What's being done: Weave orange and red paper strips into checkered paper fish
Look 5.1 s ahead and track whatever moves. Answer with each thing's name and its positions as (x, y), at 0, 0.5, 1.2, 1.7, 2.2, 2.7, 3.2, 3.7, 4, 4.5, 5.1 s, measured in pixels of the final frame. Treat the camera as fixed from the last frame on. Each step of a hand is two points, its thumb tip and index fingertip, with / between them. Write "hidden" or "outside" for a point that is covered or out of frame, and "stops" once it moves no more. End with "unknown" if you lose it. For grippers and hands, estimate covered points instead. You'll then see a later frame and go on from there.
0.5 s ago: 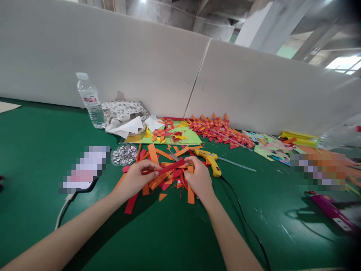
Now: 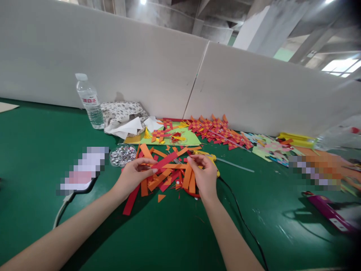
folded orange paper strip: (189, 178) (187, 178) (184, 160) (187, 157) (183, 151) (189, 149) (191, 151) stops
right hand: (190, 158)/(191, 158) (190, 157)/(190, 156) (183, 162)/(193, 153) (186, 159)/(193, 152) (185, 162)/(185, 157) (189, 158)/(192, 152) stops

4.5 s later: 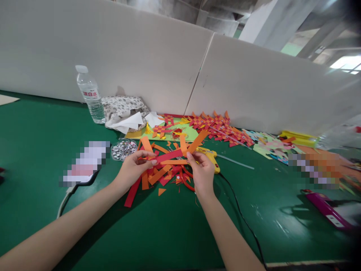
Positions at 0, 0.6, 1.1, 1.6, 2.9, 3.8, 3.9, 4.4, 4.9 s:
folded orange paper strip: (192, 148) (192, 147) (186, 145) (187, 145) (171, 152) (169, 168) (169, 168) (169, 169) (170, 163)
left hand: (158, 162)/(155, 158) (159, 162)/(155, 158) (156, 160)/(153, 156) (156, 160)/(153, 156) (160, 167)/(159, 160) (163, 173)/(163, 168) stops
right hand: (189, 153)/(189, 153) (188, 153)/(188, 152) (184, 154)/(185, 154) (184, 154)/(184, 153) (175, 161)/(177, 153) (170, 168)/(171, 162) (170, 168)/(171, 159) (168, 171)/(173, 170) (167, 167)/(170, 168)

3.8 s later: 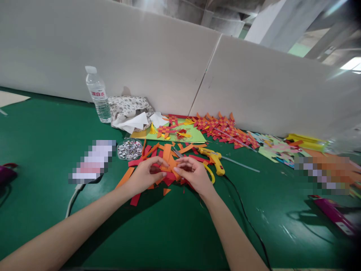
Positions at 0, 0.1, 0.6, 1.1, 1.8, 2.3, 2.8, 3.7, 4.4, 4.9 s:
folded orange paper strip: (174, 169) (174, 169) (174, 170) (175, 164) (173, 158) (166, 150) (170, 152) (164, 150) (162, 151) (161, 149)
left hand: (168, 174)/(168, 168) (168, 173)/(168, 168) (167, 174)/(167, 169) (169, 172)/(168, 169) (169, 176)/(166, 172) (168, 170)/(168, 166) (169, 171)/(169, 165) (166, 169)/(168, 161) (168, 172)/(172, 163) (166, 169)/(169, 160)
right hand: (175, 168)/(176, 163) (175, 168)/(176, 160) (174, 172)/(178, 170) (173, 167)/(175, 168) (173, 167)/(175, 166) (173, 171)/(173, 164) (174, 171)/(174, 163) (175, 168)/(175, 163) (173, 168)/(176, 165) (173, 168)/(177, 161)

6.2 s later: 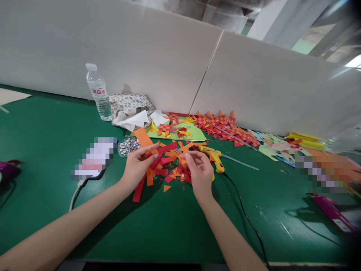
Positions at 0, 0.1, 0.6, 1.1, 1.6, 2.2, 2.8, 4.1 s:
red and orange paper weave: (152, 151) (153, 150) (157, 153) (161, 157) (159, 157) (159, 157) (160, 157) (166, 158)
folded orange paper strip: (146, 139) (146, 139) (151, 140) (154, 142) (153, 142) (152, 141) (154, 141) hidden
folded orange paper strip: (185, 150) (187, 150) (187, 146) (182, 146) (185, 148) (181, 148) (181, 148) (175, 148)
left hand: (159, 155)/(158, 145) (159, 155)/(158, 145) (163, 159)/(162, 149) (164, 162)/(165, 152) (163, 162)/(164, 152) (163, 161)/(164, 151) (164, 162)/(165, 153) (165, 164)/(165, 153)
right hand: (187, 157)/(189, 154) (190, 155)/(195, 151) (188, 155)/(194, 150) (187, 154)/(187, 154) (189, 154)/(189, 155) (190, 154)/(189, 155) (187, 154)/(187, 155) (173, 164)/(177, 157)

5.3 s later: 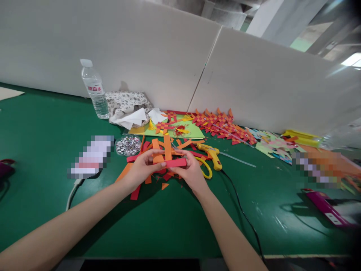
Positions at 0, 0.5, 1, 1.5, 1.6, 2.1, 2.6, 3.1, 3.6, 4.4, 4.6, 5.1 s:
folded orange paper strip: (168, 147) (175, 160) (171, 153) (173, 154) (174, 154) (179, 155) (181, 155) stops
left hand: (166, 163)/(164, 152) (168, 176)/(158, 168) (168, 169)/(157, 164) (166, 164)/(158, 161) (166, 163)/(158, 160) (167, 166)/(157, 160) (167, 168)/(158, 162) (167, 164)/(162, 164) (167, 170)/(168, 163) (169, 170)/(168, 168) (169, 172)/(168, 167) (167, 169)/(167, 165)

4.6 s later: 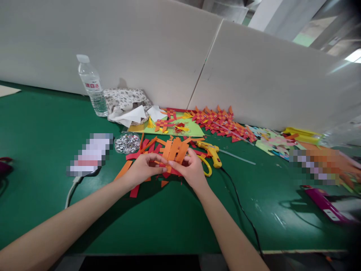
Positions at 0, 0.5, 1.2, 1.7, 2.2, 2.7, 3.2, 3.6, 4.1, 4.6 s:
red and orange paper weave: (174, 156) (171, 156) (168, 155) (163, 153) (161, 150) (138, 133) (137, 132) (140, 132) (149, 136) (149, 136)
folded orange paper strip: (182, 154) (181, 152) (175, 149) (168, 147) (165, 142) (138, 126) (136, 125) (139, 125) (153, 128) (151, 128)
red paper strip: (134, 191) (134, 191) (134, 191) (134, 191) (134, 191) (134, 191) (131, 186) (198, 135) (173, 158) (164, 161)
long orange paper strip: (148, 178) (148, 178) (148, 178) (148, 178) (148, 178) (148, 178) (149, 157) (165, 188) stops
left hand: (169, 170)/(167, 165) (167, 167)/(167, 163) (166, 172)/(169, 171) (166, 167)/(168, 164) (165, 161)/(167, 155) (146, 141)/(145, 136) (143, 140)/(142, 134) (146, 140)/(146, 136) (163, 155)/(160, 141) (162, 155)/(159, 141)
right hand: (170, 161)/(176, 150) (174, 160)/(177, 149) (170, 160)/(175, 152) (171, 162)/(174, 152) (173, 159)/(177, 149) (144, 186)/(131, 176) (138, 179)/(134, 180) (196, 137)/(201, 135) (173, 160)/(171, 156) (167, 164)/(165, 163)

